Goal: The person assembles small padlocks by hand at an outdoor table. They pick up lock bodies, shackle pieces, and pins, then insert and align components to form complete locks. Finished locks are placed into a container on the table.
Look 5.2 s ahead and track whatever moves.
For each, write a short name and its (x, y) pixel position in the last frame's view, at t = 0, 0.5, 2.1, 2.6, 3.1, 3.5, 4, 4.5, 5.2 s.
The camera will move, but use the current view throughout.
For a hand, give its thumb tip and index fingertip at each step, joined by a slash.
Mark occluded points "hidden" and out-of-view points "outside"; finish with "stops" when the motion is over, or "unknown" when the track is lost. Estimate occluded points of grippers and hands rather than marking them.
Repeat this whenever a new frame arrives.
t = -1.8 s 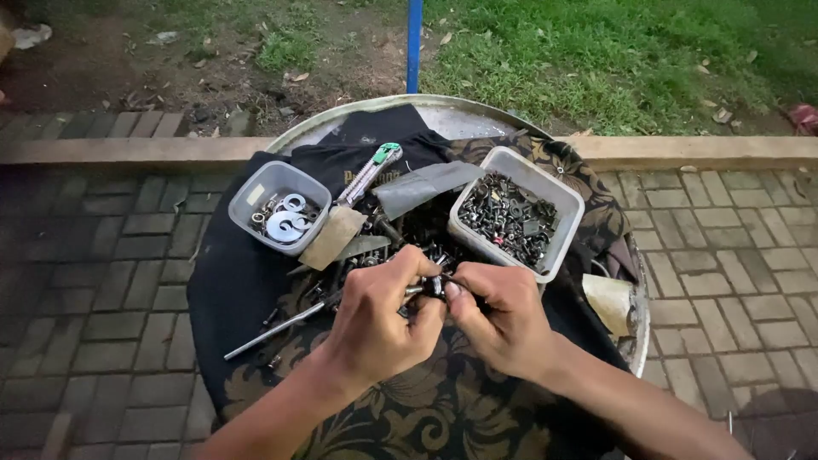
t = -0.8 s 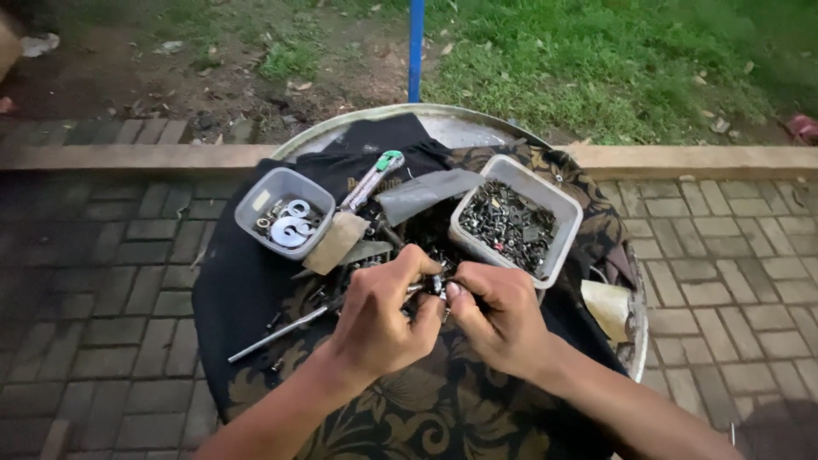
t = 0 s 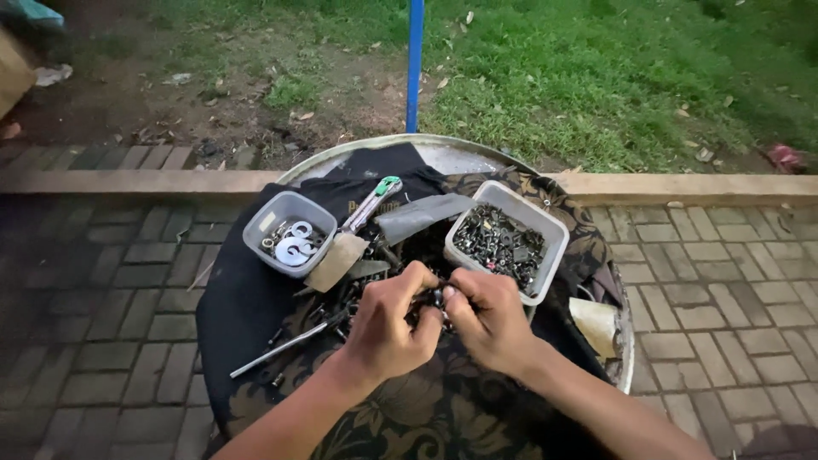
steel flange-head bolt: (428, 298) (429, 293) hidden hidden hidden hidden (426, 302) (436, 307) (447, 305)
small dark piece of sandpaper: (445, 289) (446, 286) hidden hidden hidden (491, 273) (456, 290) (471, 296) (470, 297)
right hand: (448, 287)/(477, 312) (447, 289)/(479, 313) (470, 274)/(485, 304) (478, 279)/(492, 307) (480, 277)/(499, 305) (485, 273)/(503, 301) (457, 288)/(460, 320) (478, 293)/(479, 320) (475, 289)/(484, 318)

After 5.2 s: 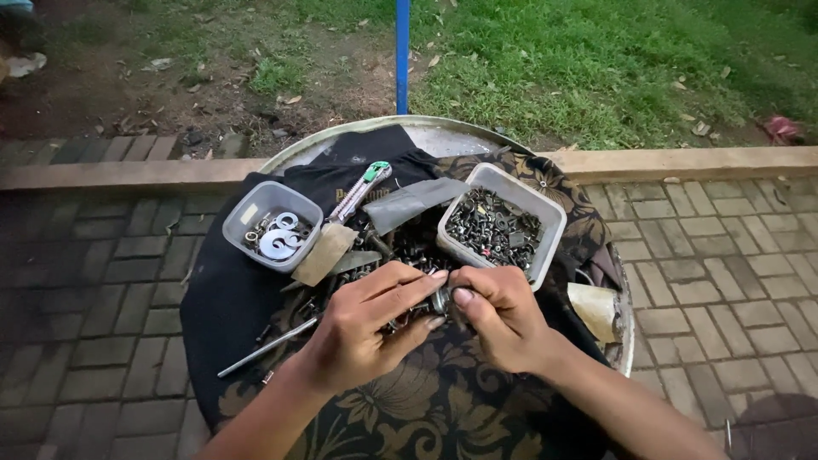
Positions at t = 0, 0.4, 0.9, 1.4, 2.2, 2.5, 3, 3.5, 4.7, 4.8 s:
steel flange-head bolt: (428, 304) (410, 301) (421, 309) (419, 309) (421, 314) (419, 307) (423, 314) (421, 311) stops
small dark piece of sandpaper: (454, 294) (452, 297) (445, 298) (443, 298) (442, 294) (439, 298) (443, 303) (443, 303) stops
left hand: (435, 317)/(442, 277) (424, 314)/(422, 289) (422, 312)/(424, 296) (423, 313)/(423, 296) (425, 317)/(424, 301) (426, 311)/(420, 297) (434, 319)/(425, 307) (430, 315)/(420, 305) stops
right hand: (458, 286)/(469, 316) (453, 296)/(469, 325) (444, 297)/(477, 322) (442, 297)/(474, 321) (443, 293)/(472, 320) (442, 289)/(473, 316) stops

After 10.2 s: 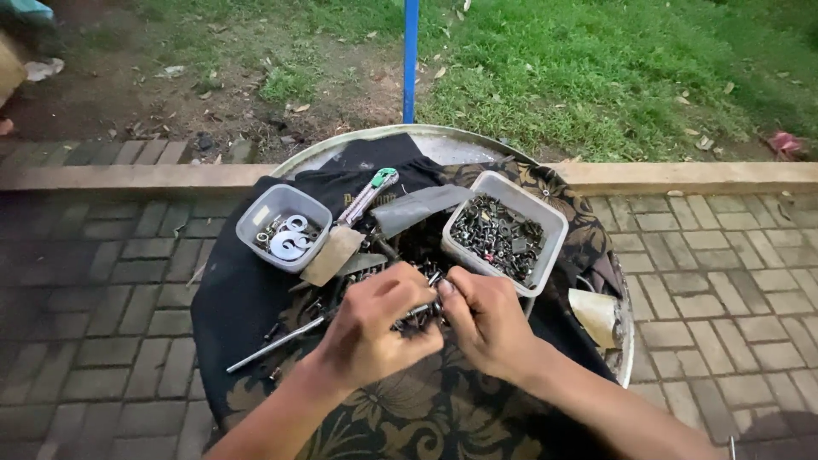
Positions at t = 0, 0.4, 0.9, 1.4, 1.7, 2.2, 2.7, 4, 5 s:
steel flange-head bolt: (419, 309) (421, 312) (393, 289) (406, 293) (416, 299) (425, 306) (422, 294) (425, 289) (425, 286)
small dark piece of sandpaper: (440, 300) (441, 302) (437, 291) (453, 293) (450, 298) (449, 299) (440, 294) (439, 284) (437, 281)
left hand: (432, 313)/(423, 304) (436, 317)/(422, 308) (417, 291)/(401, 278) (423, 296)/(409, 283) (424, 298)/(419, 293) (427, 301)/(428, 293) (422, 301)/(420, 291) (411, 284)/(408, 311) (418, 290)/(418, 305)
right hand: (445, 285)/(469, 311) (447, 287)/(470, 313) (438, 298)/(461, 322) (455, 295)/(471, 319) (456, 298)/(470, 318) (455, 301)/(467, 320) (441, 295)/(471, 316) (441, 285)/(459, 307) (444, 280)/(458, 306)

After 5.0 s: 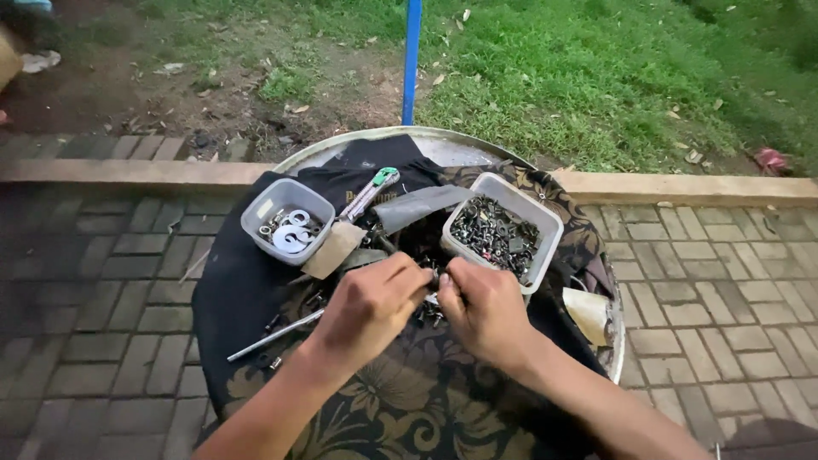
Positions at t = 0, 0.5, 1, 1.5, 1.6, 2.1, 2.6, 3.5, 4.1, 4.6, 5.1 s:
steel flange-head bolt: (429, 279) (432, 277) (436, 279) (423, 306) (421, 312) (410, 336) (418, 352) (413, 347) (419, 348) (419, 346) (417, 340)
small dark piece of sandpaper: (441, 275) (443, 276) (446, 276) (448, 266) (449, 267) (438, 288) (418, 319) (424, 335) stops
left hand: (423, 283)/(422, 297) (426, 280)/(425, 290) (427, 286)/(433, 288) (419, 284)/(430, 264) (420, 287)/(430, 268) (409, 343)/(421, 326) (404, 352)/(407, 350) (405, 350)/(410, 341) (405, 348)/(415, 341) stops
right hand: (448, 274)/(461, 299) (449, 276)/(464, 301) (450, 279)/(465, 303) (457, 273)/(451, 267) (456, 275)/(452, 266) (435, 288)/(437, 285) (424, 322)/(419, 314) (428, 335)/(425, 336) (429, 334)/(429, 337) (435, 335)/(438, 336) (431, 335)/(439, 334)

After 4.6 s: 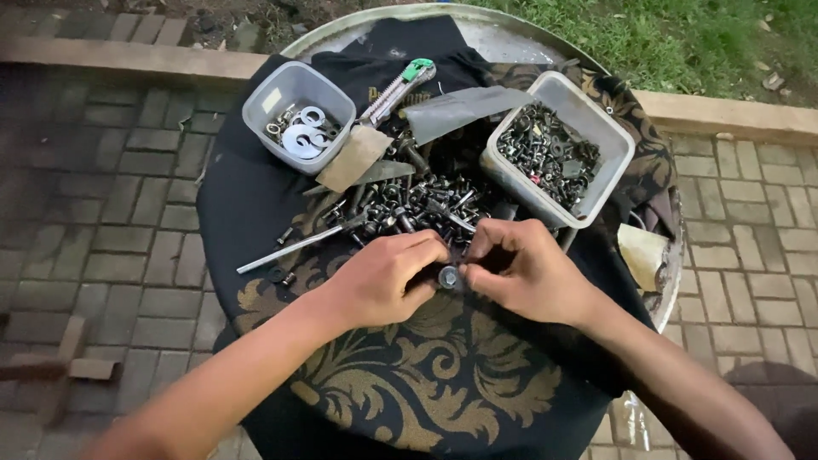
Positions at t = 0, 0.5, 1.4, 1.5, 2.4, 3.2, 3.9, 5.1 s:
steel flange-head bolt: (446, 276) (445, 269) (444, 265) (444, 263) (435, 261) (448, 266) (441, 261) (447, 280)
small dark piece of sandpaper: (463, 264) (462, 264) (487, 220) (490, 220) (464, 265) (467, 287) (486, 239) (523, 224)
left hand: (434, 279)/(442, 269) (435, 277)/(442, 263) (437, 271)/(462, 250) (438, 270)/(461, 252) (435, 268)/(447, 247) (448, 275)/(461, 258) (439, 269)/(450, 256) (454, 290)/(462, 271)
right hand: (468, 267)/(471, 269) (464, 266)/(474, 267) (489, 222)/(492, 217) (491, 225)/(490, 216) (464, 271)/(460, 255) (458, 303)/(464, 288) (472, 242)/(485, 237) (520, 232)/(527, 227)

